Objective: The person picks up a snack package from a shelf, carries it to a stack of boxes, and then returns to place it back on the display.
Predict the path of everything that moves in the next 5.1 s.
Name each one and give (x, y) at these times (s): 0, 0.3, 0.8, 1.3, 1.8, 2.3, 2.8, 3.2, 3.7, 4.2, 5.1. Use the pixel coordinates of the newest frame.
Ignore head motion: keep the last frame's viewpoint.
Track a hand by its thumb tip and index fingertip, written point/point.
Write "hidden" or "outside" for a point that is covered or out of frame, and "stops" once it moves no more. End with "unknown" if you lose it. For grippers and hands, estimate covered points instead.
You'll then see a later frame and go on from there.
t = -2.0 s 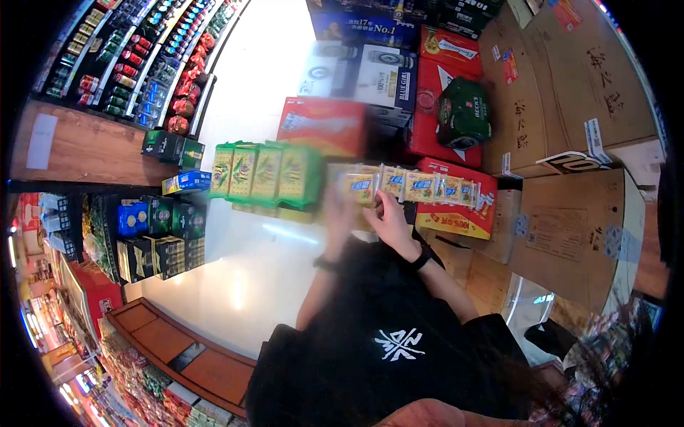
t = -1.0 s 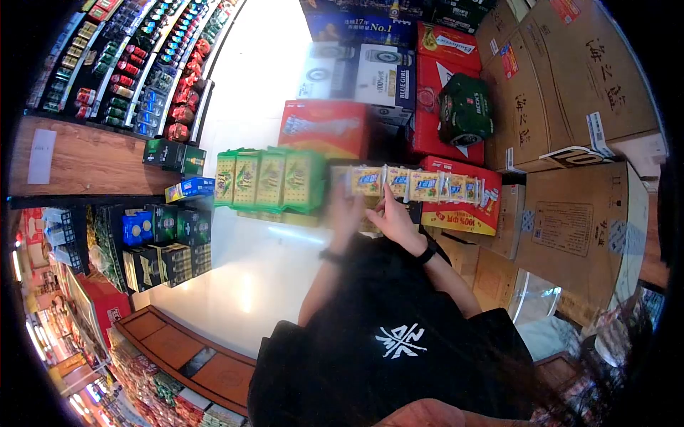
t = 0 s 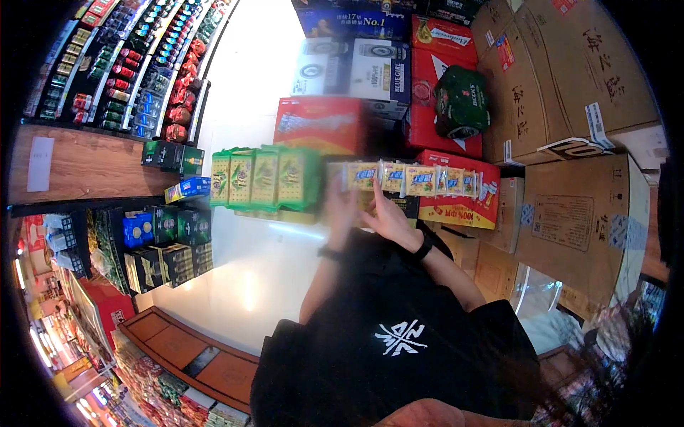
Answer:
left hand: (355, 188)/(340, 175) (356, 189)/(341, 174) (356, 187)/(343, 173) (351, 200)/(331, 189) (377, 269)/(364, 262) (369, 312)/(363, 307) (310, 379)/(305, 374) (309, 406)/(308, 401) (298, 415)/(298, 410) (279, 426)/(279, 423) outside
right hand: (362, 214)/(381, 176) (363, 214)/(381, 176) (364, 213)/(381, 176) (370, 225)/(384, 187) (391, 279)/(389, 269) (383, 317)/(380, 308) (322, 380)/(320, 374) (316, 412)/(313, 407) outside/(298, 426) outside outside

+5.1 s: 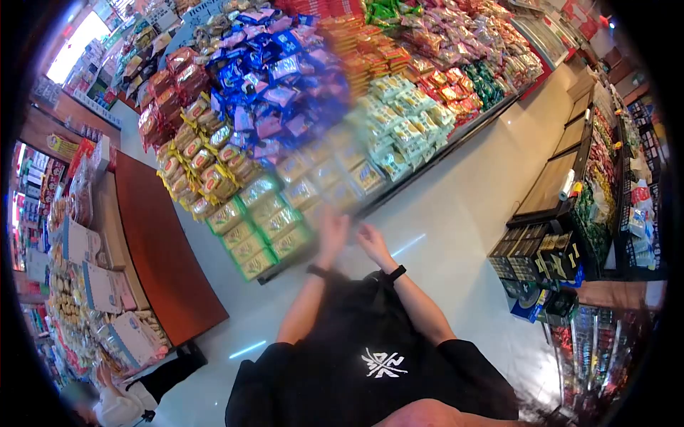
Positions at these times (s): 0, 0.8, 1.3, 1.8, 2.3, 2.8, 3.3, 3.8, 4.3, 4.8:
yellow cracker pack with blue label: (343, 195) (395, 266) (426, 309) (450, 393) outside outside outside outside outside outside
left hand: (347, 217)/(330, 203) (356, 218)/(348, 217) (417, 301)/(414, 295) (450, 379)/(445, 376) (437, 413)/(433, 408) outside outside outside outside outside
right hand: (356, 234)/(358, 224) (360, 225)/(361, 217) (422, 313)/(425, 298) (441, 383)/(442, 379) outside/(428, 425) outside outside outside outside outside

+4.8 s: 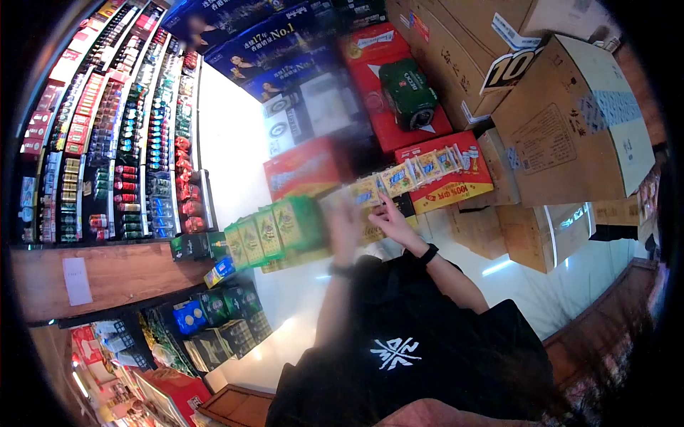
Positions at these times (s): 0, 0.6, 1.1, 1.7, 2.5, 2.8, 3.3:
left hand: (358, 208)/(347, 198) (364, 208)/(348, 196) (365, 218)/(345, 206) (374, 274)/(372, 272) (395, 384)/(393, 379) (401, 413)/(397, 410) outside
right hand: (371, 217)/(378, 191) (372, 217)/(380, 189) (383, 228)/(379, 216) (382, 274)/(379, 275) (399, 389)/(395, 386) (401, 415)/(397, 413) outside

